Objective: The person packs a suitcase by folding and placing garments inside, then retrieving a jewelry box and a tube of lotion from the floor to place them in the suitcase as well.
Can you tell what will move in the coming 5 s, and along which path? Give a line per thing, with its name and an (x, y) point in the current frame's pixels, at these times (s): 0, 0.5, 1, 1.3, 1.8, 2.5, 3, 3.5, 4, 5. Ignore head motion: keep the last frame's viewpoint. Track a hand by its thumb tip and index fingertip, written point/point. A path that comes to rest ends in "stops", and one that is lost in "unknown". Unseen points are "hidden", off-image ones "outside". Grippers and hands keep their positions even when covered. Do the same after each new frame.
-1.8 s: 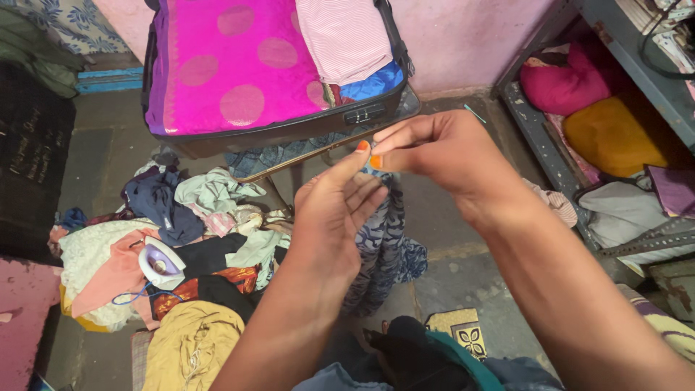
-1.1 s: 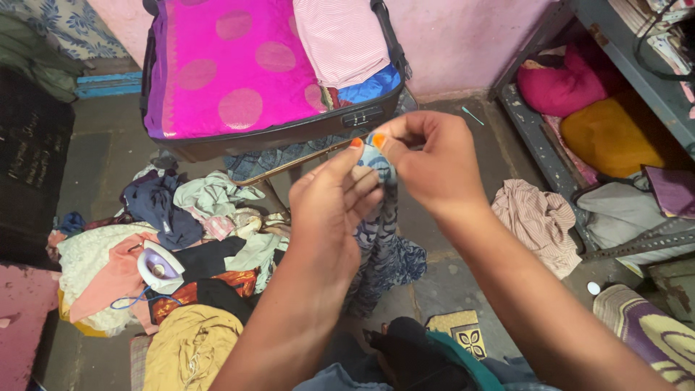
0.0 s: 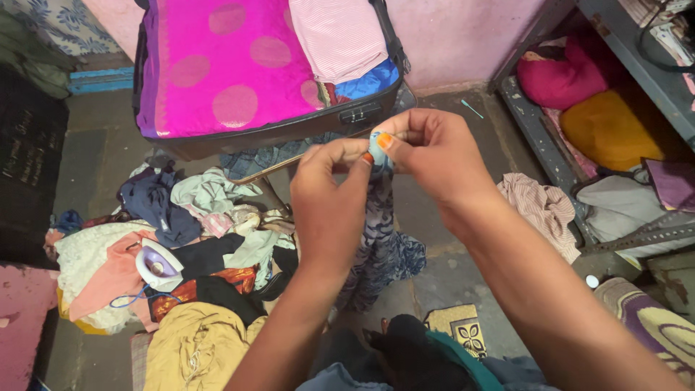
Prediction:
blue marble-patterned scarf: (376, 239) (367, 228) (370, 216) (373, 216) (377, 213) (392, 209) (417, 187) (425, 172) (410, 182) (377, 212)
left hand: (365, 160)/(365, 147) (360, 149)/(358, 140) (371, 148)/(356, 142) (372, 152)/(359, 153) (378, 161)/(354, 188) (381, 174)/(374, 179) (357, 173)/(346, 174) (336, 171)/(329, 173) (316, 146)/(315, 142) (358, 140)/(365, 130)
right hand: (384, 143)/(376, 137) (373, 137)/(369, 135) (383, 126)/(375, 119) (389, 128)/(378, 120) (394, 123)/(385, 114) (442, 84)/(434, 71) (531, 56)/(526, 42) (566, 36)/(576, 28) (593, 33)/(594, 32) (387, 140)/(382, 135)

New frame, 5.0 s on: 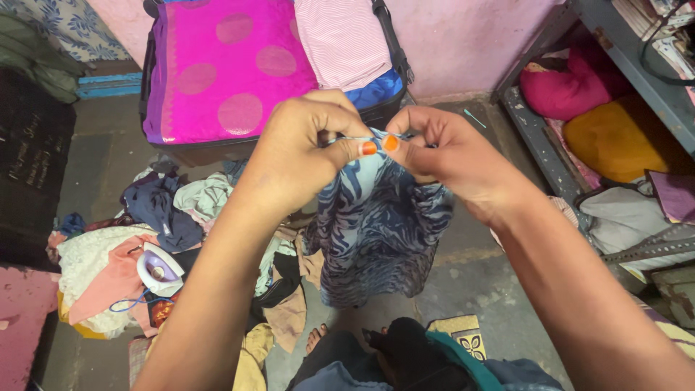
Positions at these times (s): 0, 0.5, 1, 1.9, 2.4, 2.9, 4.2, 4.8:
blue marble-patterned scarf: (378, 223) (377, 219) (411, 199) (387, 200) (412, 188) (429, 204) (410, 206) (384, 199)
left hand: (360, 151)/(367, 142) (365, 157)/(365, 164) (365, 191)/(363, 207) (320, 170)/(318, 171) (254, 191)/(260, 180) (218, 245)/(208, 235) (149, 259)/(156, 249) (315, 215)/(321, 207)
right hand: (389, 151)/(384, 147) (397, 113)/(391, 134) (496, 60)/(503, 83) (475, 76)/(468, 109) (590, 42)/(596, 82) (663, 30)/(682, 67) (612, 32)/(624, 40) (417, 87)/(416, 98)

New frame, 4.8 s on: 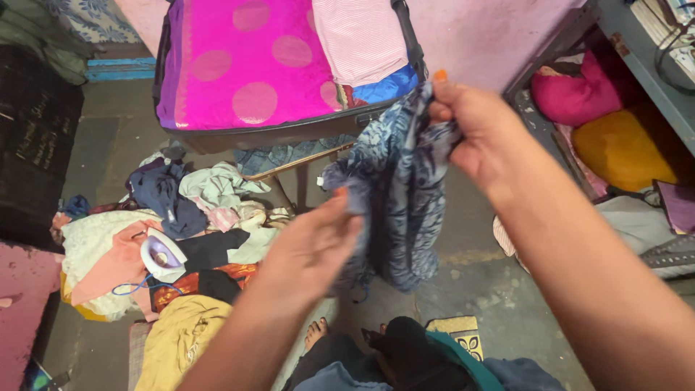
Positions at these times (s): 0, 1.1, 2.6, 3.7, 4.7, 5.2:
blue marble-patterned scarf: (400, 193) (415, 219) (407, 228) (430, 177) (463, 178) (447, 173)
left hand: (331, 206)/(336, 199) (389, 150)/(398, 151) (413, 145)/(402, 137) (460, 220)/(435, 204) (372, 294)/(367, 264) (378, 207)/(353, 193)
right hand: (438, 83)/(437, 93) (433, 133)/(426, 118) (433, 147)/(425, 138) (488, 92)/(487, 78) unknown

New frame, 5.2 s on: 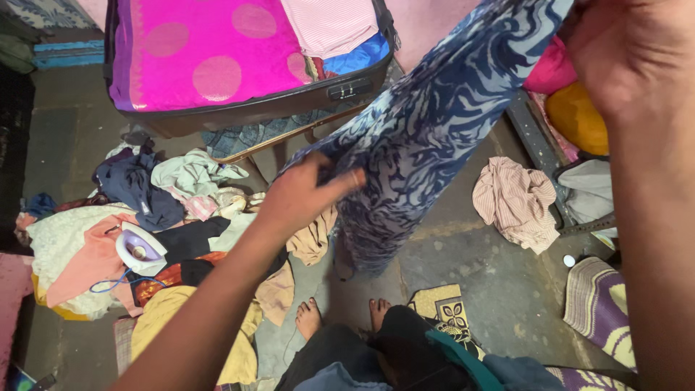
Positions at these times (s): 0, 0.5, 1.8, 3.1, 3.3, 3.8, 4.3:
blue marble-patterned scarf: (418, 141) (433, 166) (442, 151) (380, 151) (377, 151) (354, 132) (350, 124)
left hand: (351, 180)/(326, 168) (458, 64)/(464, 44) (357, 226)/(354, 225) (217, 158)/(181, 133) (208, 147)/(172, 136) (179, 70)/(174, 57) (176, 68)/(186, 69)

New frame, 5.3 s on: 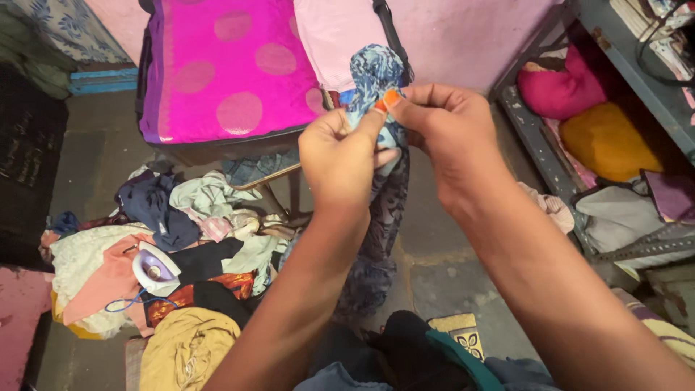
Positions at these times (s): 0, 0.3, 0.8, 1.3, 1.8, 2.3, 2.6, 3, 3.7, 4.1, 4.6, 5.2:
blue marble-patterned scarf: (382, 190) (390, 199) (390, 215) (380, 193) (399, 158) (402, 154) (398, 157) (399, 183) (400, 178) (388, 193) (379, 208) (398, 204)
left hand: (376, 107)/(368, 133) (375, 128)/(384, 136) (386, 96)/(381, 105) (306, 167)/(277, 90) (337, 128)/(339, 106) (351, 93)/(365, 69) (352, 76)/(357, 78) (343, 85)/(344, 66) (319, 86)/(354, 75) (373, 155)/(386, 118) (362, 138)/(377, 94) (339, 115)/(336, 66)
right hand: (395, 104)/(393, 102) (395, 145)/(390, 122) (420, 160)/(412, 136) (455, 132)/(447, 105) (497, 85)/(499, 60) (518, 125)/(502, 108) (512, 85)/(501, 80) (489, 83)/(478, 83) (506, 74)/(489, 58) (457, 121)/(462, 87) (393, 153)/(385, 145) (398, 154)/(360, 113)

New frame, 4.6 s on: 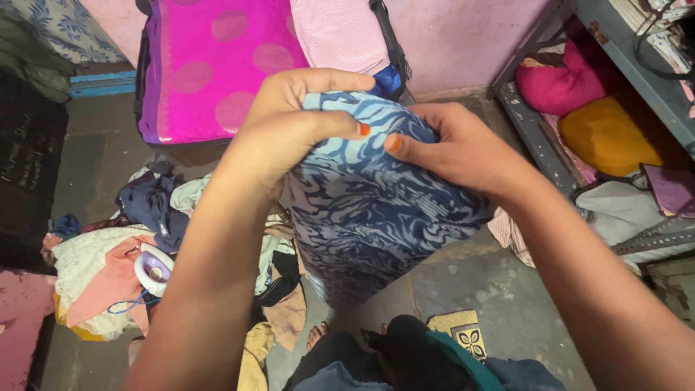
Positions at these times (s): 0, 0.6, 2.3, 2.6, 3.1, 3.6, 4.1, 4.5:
blue marble-patterned scarf: (375, 201) (393, 196) (119, 44) (162, 47) (226, 50) (201, 89) (204, 53) (206, 26)
left hand: (356, 132)/(371, 87) (332, 108)/(329, 60) outside outside (204, 63)/(212, 44) (317, 133)/(320, 114) (276, 45)/(253, 57) (275, 53)/(285, 58)
right hand: (387, 146)/(380, 139) (392, 146)/(353, 106) (310, 151)/(274, 128) (351, 17)/outside (299, 72)/(227, 61) (272, 134)/(183, 131) (280, 78)/(217, 81) (270, 51)/(218, 52)

